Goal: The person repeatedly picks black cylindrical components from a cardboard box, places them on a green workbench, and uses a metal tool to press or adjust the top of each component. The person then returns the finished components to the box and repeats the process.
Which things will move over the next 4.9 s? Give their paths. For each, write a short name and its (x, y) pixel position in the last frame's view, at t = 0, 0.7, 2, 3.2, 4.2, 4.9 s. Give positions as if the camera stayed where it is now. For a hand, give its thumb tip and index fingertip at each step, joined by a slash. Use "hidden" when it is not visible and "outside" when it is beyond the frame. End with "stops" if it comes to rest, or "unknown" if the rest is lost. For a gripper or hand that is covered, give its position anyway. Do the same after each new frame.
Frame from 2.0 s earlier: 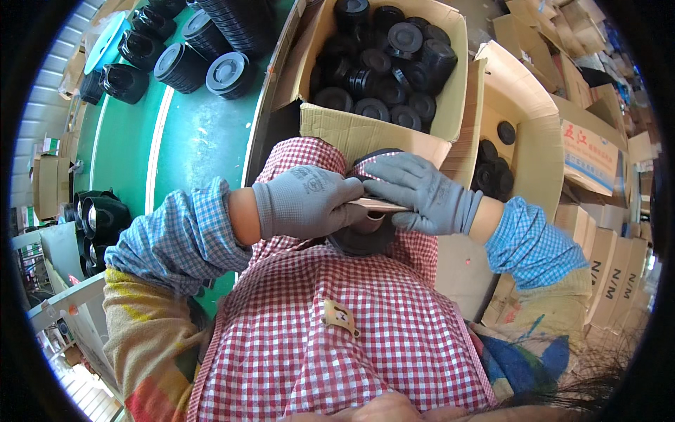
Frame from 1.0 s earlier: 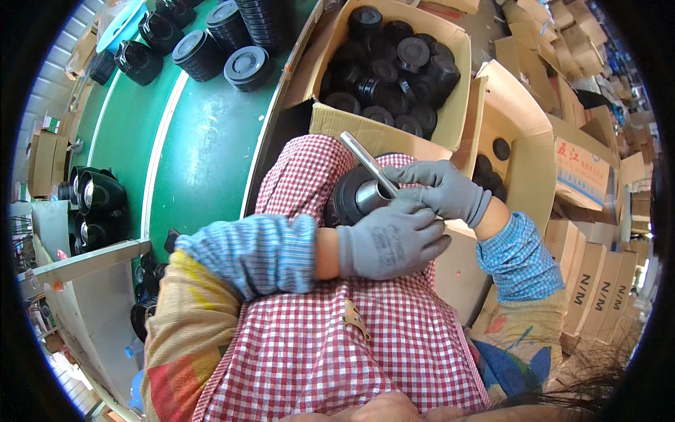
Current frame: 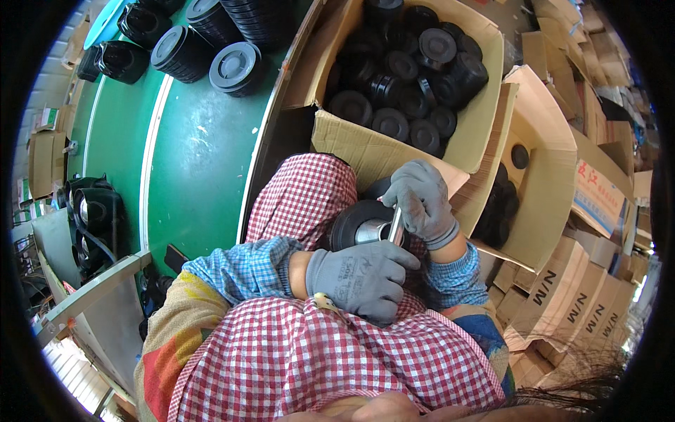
metal T-handle wrench: (390, 229) (386, 257) (200, 160) stops
black thermos jug: (353, 232) (353, 232) (355, 264) (322, 250) (338, 272) (362, 269)
black round base cap: (363, 228) (373, 294) hidden hidden hidden (371, 253)
left hand: (388, 321)/(380, 310) (378, 252)/(411, 250) (349, 205)/(360, 184) (388, 212)/(383, 204) (389, 223)/(389, 217) (313, 150)/(323, 149)
right hand: (390, 195)/(397, 199) (352, 189)/(338, 162) (317, 246)/(326, 185) (325, 271)/(300, 245) (347, 291)/(312, 267) (409, 273)/(438, 208)

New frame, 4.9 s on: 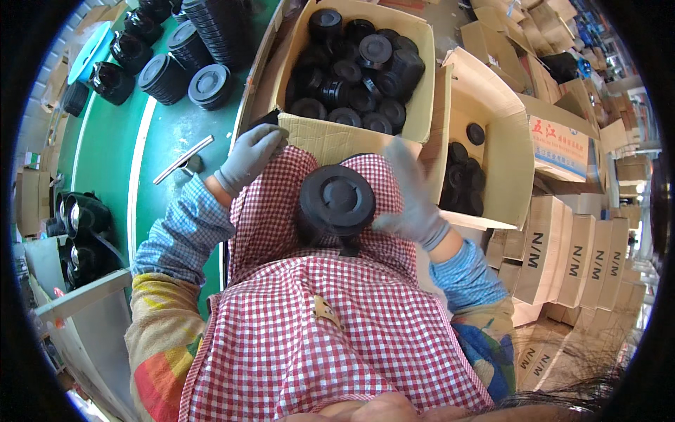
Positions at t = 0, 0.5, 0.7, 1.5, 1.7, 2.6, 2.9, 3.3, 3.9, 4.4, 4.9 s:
black thermos jug: (332, 214) (361, 180) (314, 164) (103, 121) (122, 95) (122, 76) stops
black thermos jug: (88, 214) (88, 214) (88, 214) (88, 214) (88, 214) (85, 214) (81, 201) (221, 148) (351, 216) (330, 204) (332, 208)
black round base cap: (337, 197) (414, 157) (381, 124) hidden hidden hidden hidden hidden hidden hidden hidden
left hand: (278, 134)/(287, 136) (274, 176)/(278, 153) (281, 217)/(269, 156) (99, 134)/(102, 130) (123, 100)/(119, 103) (99, 218)/(83, 221) (92, 211)/(84, 206) (212, 188)/(201, 175) (313, 237)/(323, 229) (307, 165)/(330, 152) (298, 145)/(315, 132)
right hand: (375, 208)/(386, 148) (409, 206)/(425, 142) (402, 153)/(372, 120) (301, 98)/(296, 98) (362, 128)/(360, 126) (356, 153)/(354, 145) (360, 153)/(355, 143) (350, 136)/(339, 104) (379, 175)/(355, 154) (365, 229)/(372, 199) (343, 214)/(340, 189)

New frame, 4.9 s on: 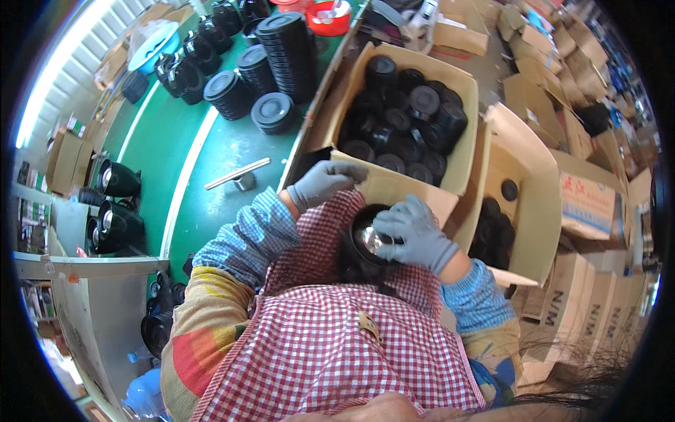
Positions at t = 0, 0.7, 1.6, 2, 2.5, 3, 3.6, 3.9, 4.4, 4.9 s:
black round base cap: (280, 24) (279, 16) (387, 238) (383, 235) (378, 226) (383, 230) (373, 232) (377, 232) (383, 232) (379, 224)
left hand: (347, 182)/(363, 173) (275, 30)/(272, 18) (375, 212)/(390, 218) (373, 216)/(386, 216) (370, 205)/(383, 200) (389, 209)/(397, 201) (395, 213)/(404, 203) (408, 210)/(403, 206) (395, 211)/(404, 200) (401, 221)/(413, 213)
right hand: (378, 250)/(379, 227) (413, 192)/(409, 173) (403, 233)/(395, 233) (397, 231)/(397, 235) (388, 237)/(388, 222) (388, 258)/(380, 202) (362, 262)/(349, 221) (338, 270)/(321, 228) (377, 238)/(366, 217) (365, 261)/(345, 235)

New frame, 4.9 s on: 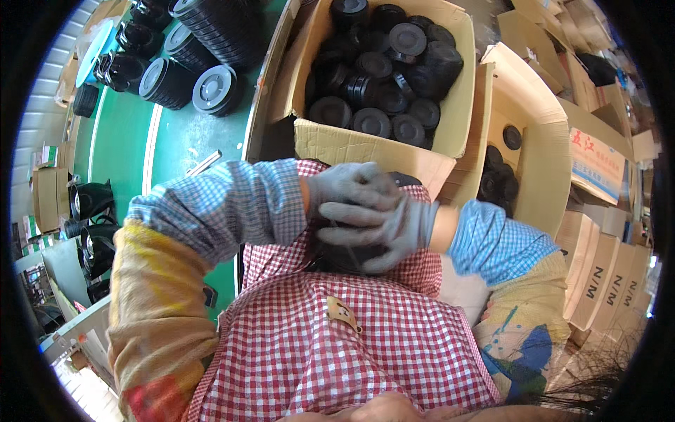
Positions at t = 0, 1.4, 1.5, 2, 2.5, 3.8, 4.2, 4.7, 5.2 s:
metal T-handle wrench: (204, 165) (368, 200) (366, 199) (364, 211) (365, 211) (424, 162) (352, 93) (209, 144) (201, 156)
black thermos jug: (343, 253) (343, 253) (343, 253) (343, 253) (343, 253) (339, 218) (318, 213) (162, 242) (171, 238)
black round base cap: (355, 227) (370, 239) (369, 237) (370, 239) (364, 235) (342, 181) (314, 165) (208, 228) (224, 247)
left hand: (384, 215)/(399, 206) (351, 230)/(346, 209) (349, 235)/(348, 206) (356, 231)/(356, 205) (344, 201)/(329, 202) (299, 252)/(300, 251) (275, 246)/(276, 243) (156, 258)/(154, 244) (164, 225)/(171, 206)
right hand: (344, 266)/(315, 244) (394, 201)/(376, 180) (392, 194)/(372, 178) (387, 215)/(378, 198) (390, 228)/(356, 179) (428, 200)/(435, 160) (363, 143)/(374, 94) (222, 158)/(218, 131) (246, 150)/(238, 125)

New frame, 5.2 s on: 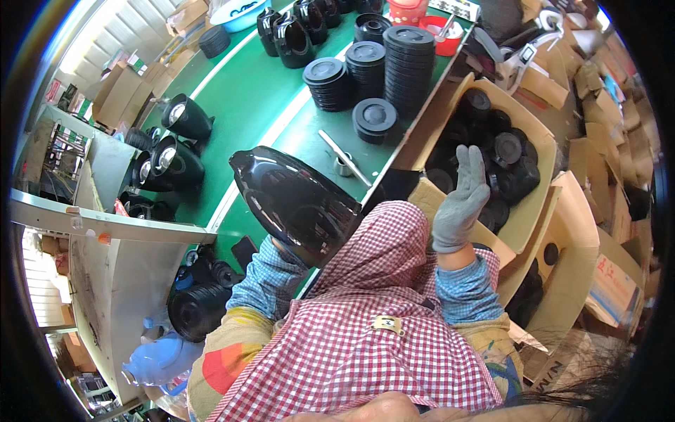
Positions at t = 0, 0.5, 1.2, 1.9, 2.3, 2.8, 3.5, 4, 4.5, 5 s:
black thermos jug: (297, 206) (348, 223) (436, 284) (441, 285) (448, 276) (424, 251) (256, 65) (264, 54) stops
black thermos jug: (187, 117) (187, 117) (187, 117) (187, 117) (187, 117) (187, 117) (187, 117) (182, 108) (212, 82) (440, 251)
black round base cap: (340, 238) (369, 275) (432, 302) (438, 303) (430, 312) (457, 284) hidden hidden hidden hidden
left hand: (288, 192)/(310, 180) (355, 214)/(382, 207) (414, 317)/(433, 258) (432, 307)/(448, 266) (411, 317)/(433, 264) (386, 247)/(412, 244) (253, 67)/(250, 71) (217, 87)/(199, 80) (218, 104)/(215, 86) (418, 276)/(433, 263)
right hand: (427, 176)/(417, 155) (395, 275)/(402, 209) (434, 305)/(469, 270) (433, 311)/(460, 269) (428, 321)/(472, 274) (488, 289)/(463, 243) (447, 234)/(445, 225) (451, 236)/(451, 229) (455, 239)/(453, 227) (468, 240)/(469, 215)

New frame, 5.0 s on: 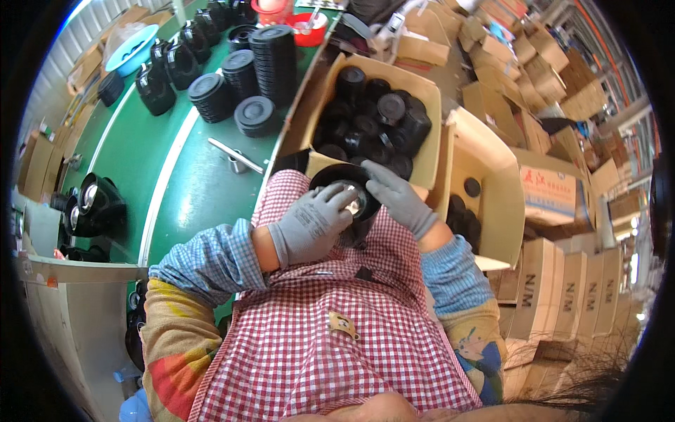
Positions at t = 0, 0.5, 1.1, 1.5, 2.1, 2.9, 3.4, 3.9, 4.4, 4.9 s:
black thermos jug: (346, 203) (370, 230) (355, 226) (356, 237) stops
black round base cap: (254, 112) (254, 112) (254, 112) (249, 112) (380, 196) (370, 215) (367, 210) (371, 212) (379, 203) (364, 213)
left hand: (334, 233)/(343, 215) (343, 255)/(354, 234) (295, 149)/(291, 129) (245, 134)/(247, 110) (356, 189)/(370, 176) (357, 203)/(365, 205) (350, 192)/(359, 178) (365, 198)/(370, 193) (372, 187)/(371, 181) (377, 199)/(383, 190)
right hand: (369, 185)/(363, 165) (375, 207)/(361, 192) (360, 234)/(353, 212) (385, 182)/(381, 163) (405, 190)/(380, 195) (373, 217)/(375, 218) (383, 211)/(375, 191) (373, 247)/(359, 196) (349, 252)/(331, 204) (367, 242)/(352, 196)

